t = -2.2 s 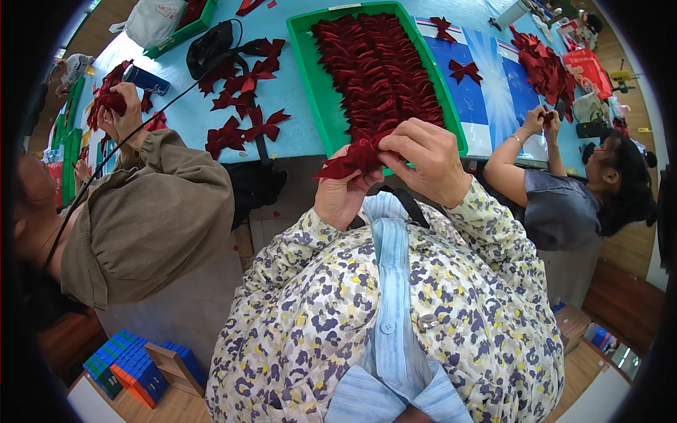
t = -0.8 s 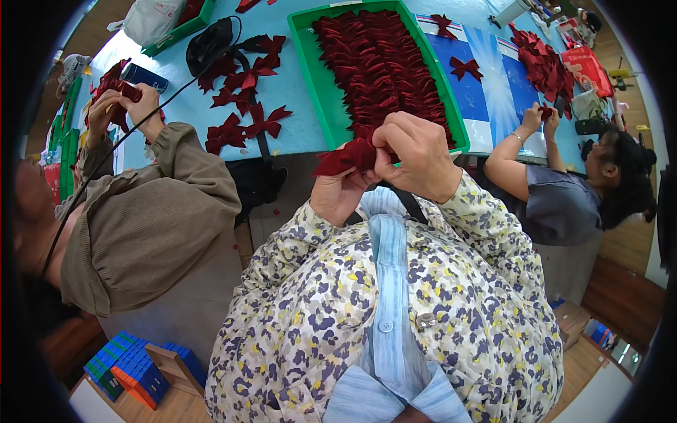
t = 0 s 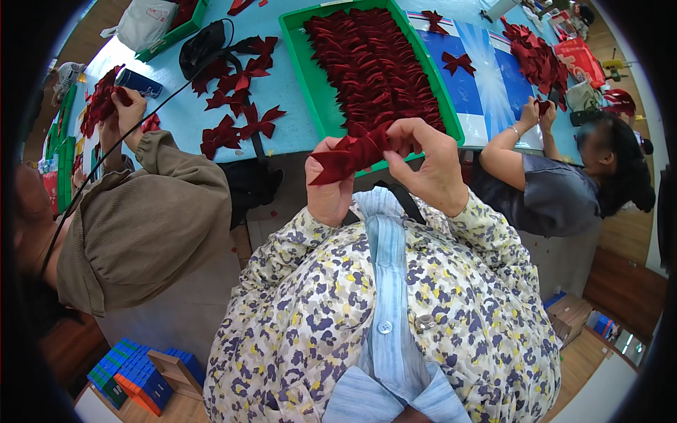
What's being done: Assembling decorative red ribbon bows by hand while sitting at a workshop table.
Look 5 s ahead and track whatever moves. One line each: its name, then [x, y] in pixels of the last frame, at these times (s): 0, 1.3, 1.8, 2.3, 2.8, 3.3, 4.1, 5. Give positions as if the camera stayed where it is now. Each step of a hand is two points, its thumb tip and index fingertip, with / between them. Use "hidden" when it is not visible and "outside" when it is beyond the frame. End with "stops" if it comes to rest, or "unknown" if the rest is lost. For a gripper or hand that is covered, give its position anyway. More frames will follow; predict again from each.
dark red velvet ribbon bow: [358, 152] [356, 150] [366, 158] [384, 152] [383, 154] [376, 152] [372, 154] [379, 160]
left hand: [343, 154]/[348, 144] [349, 157]/[343, 143] [353, 157]/[353, 149] [378, 166]/[366, 147] [377, 168]/[365, 149] [368, 169]/[357, 150] [364, 170]/[357, 151] [371, 175]/[363, 161]
right hand: [390, 157]/[392, 134] [384, 147]/[390, 131] [391, 156]/[395, 146] [403, 150]/[417, 140] [399, 153]/[417, 150] [394, 146]/[408, 130] [389, 152]/[391, 132] [398, 145]/[406, 127]

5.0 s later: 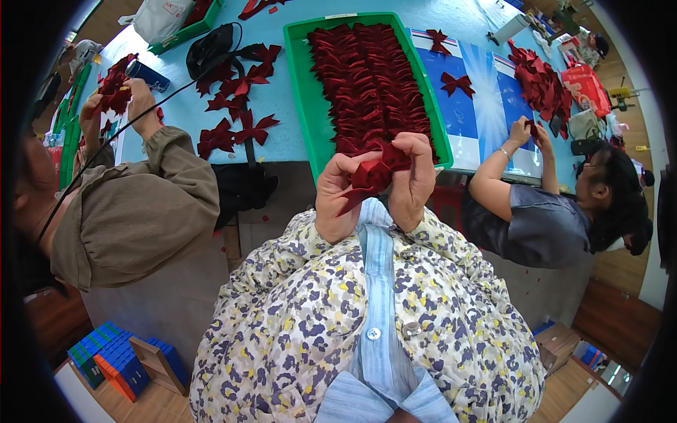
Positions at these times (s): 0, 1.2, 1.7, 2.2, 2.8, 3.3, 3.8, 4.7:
dark red velvet ribbon bow: [374, 172] [386, 174] [377, 172] [394, 242] [469, 180] [352, 168] [352, 175] [383, 160]
left hand: [367, 186]/[360, 173] [383, 188]/[372, 177] [376, 186]/[365, 172] [395, 251]/[386, 238] [457, 190]/[443, 171] [352, 171]/[349, 157] [333, 186]/[333, 177] [371, 175]/[368, 169]
right hand: [392, 160]/[400, 145] [396, 164]/[407, 155] [384, 160]/[399, 157] [406, 236]/[412, 216] [483, 159]/[492, 135] [379, 165]/[358, 140] [368, 169]/[362, 160] [400, 162]/[398, 148]

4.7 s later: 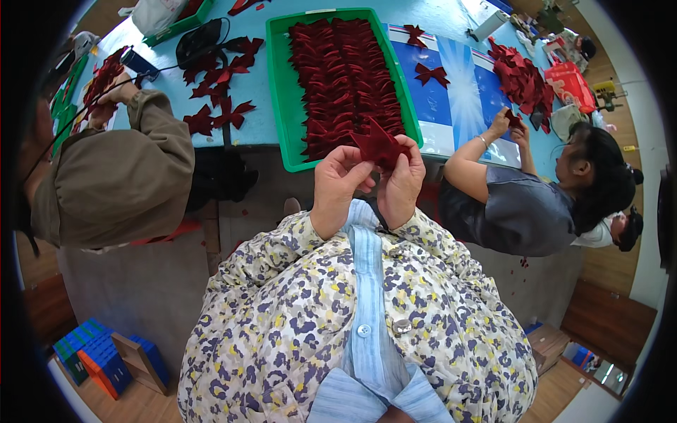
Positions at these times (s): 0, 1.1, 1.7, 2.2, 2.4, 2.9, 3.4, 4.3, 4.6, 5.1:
dark red velvet ribbon bow: [381, 148] [420, 105] [335, 132] [335, 138] [331, 140] [338, 142] [369, 135] [376, 128] [378, 135] [361, 145]
left hand: [370, 161]/[367, 156] [411, 105]/[406, 98] [322, 130]/[317, 117] [324, 139]/[316, 122] [323, 136]/[320, 115] [333, 134]/[335, 120] [367, 133]/[371, 114] [382, 124]/[374, 110] [379, 128]/[379, 117] [366, 146]/[366, 132]
right hand: [397, 152]/[396, 137] [435, 121]/[439, 97] [355, 141]/[353, 120] [350, 152]/[349, 128] [347, 154]/[344, 131] [353, 145]/[352, 127] [382, 140]/[382, 122] [394, 133]/[392, 116] [397, 133]/[394, 120] [380, 140]/[369, 146]

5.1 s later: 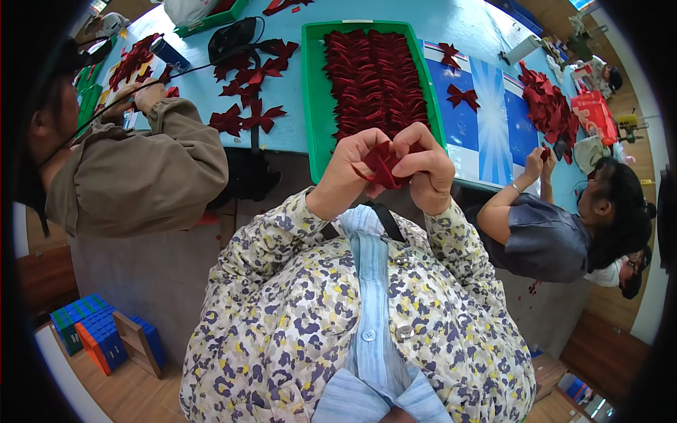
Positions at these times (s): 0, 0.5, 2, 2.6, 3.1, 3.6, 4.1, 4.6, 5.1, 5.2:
dark red velvet ribbon bow: [385, 167] [356, 170] [277, 166] [366, 125] [370, 126] [368, 131] [372, 132] stops
left hand: [389, 168]/[390, 154] [360, 168]/[365, 155] [286, 162]/[289, 157] [348, 111]/[354, 110] [352, 114]/[359, 110] [348, 120]/[351, 110] [349, 119]/[353, 109] [358, 126]/[361, 114] [360, 123]/[369, 120] [362, 124]/[372, 119]
right hand: [403, 163]/[394, 172] [378, 177]/[365, 182] [286, 179]/[279, 180] [386, 132]/[381, 105] [386, 124]/[376, 124] [388, 124]/[370, 143] [395, 122]/[378, 143] [394, 127]/[378, 146] [393, 134]/[381, 131] [394, 136]/[381, 128]

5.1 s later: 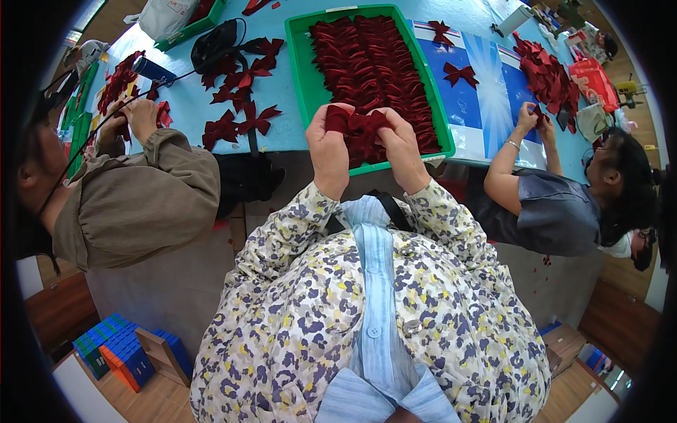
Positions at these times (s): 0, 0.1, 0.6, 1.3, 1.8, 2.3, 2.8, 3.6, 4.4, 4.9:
dark red velvet ribbon bow: [358, 126] [359, 126] [354, 125] [366, 146] [364, 148] [364, 168] [367, 169] [366, 167] [362, 160] [358, 156]
left hand: [340, 114]/[350, 110] [342, 115]/[353, 109] [341, 121]/[344, 109] [352, 142]/[351, 130] [351, 143]/[346, 126] [348, 161]/[356, 148] [352, 164]/[366, 136] [352, 158]/[351, 148] [344, 158]/[351, 137] [339, 155]/[347, 136]
right hand: [379, 123]/[366, 121] [380, 124]/[366, 117] [375, 122]/[367, 111] [382, 142]/[375, 135] [383, 147]/[368, 144] [373, 166]/[375, 175] [381, 169]/[376, 173] [385, 163]/[377, 174] [374, 167]/[368, 167] [372, 161]/[359, 153]

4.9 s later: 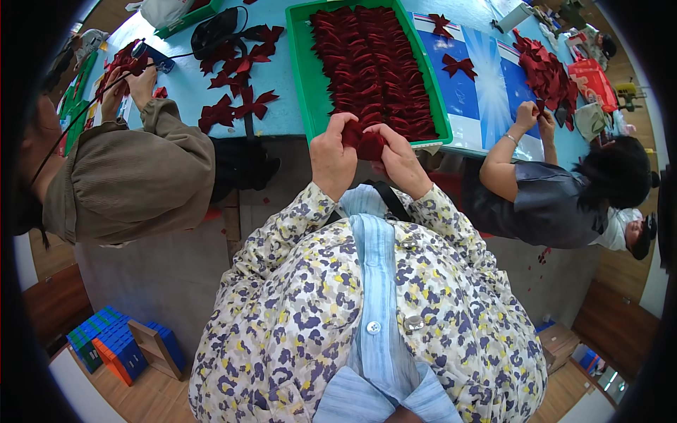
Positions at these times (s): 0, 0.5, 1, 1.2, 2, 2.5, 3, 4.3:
dark red velvet ribbon bow: [364, 142] [370, 149] [369, 149] [370, 166] [389, 154] [385, 161] [386, 146] [403, 135]
left hand: [343, 139]/[353, 119] [357, 147]/[363, 138] [360, 143]/[357, 131] [357, 154]/[364, 140] [370, 148]/[378, 116] [376, 154]/[385, 145] [370, 137]/[367, 113] [374, 134]/[382, 111]
right hand: [379, 147]/[365, 139] [386, 142]/[380, 133] [385, 147]/[380, 151] [374, 162]/[372, 170] [404, 153]/[402, 141] [406, 150]/[404, 142] [399, 147]/[389, 156] [424, 131]/[423, 124]

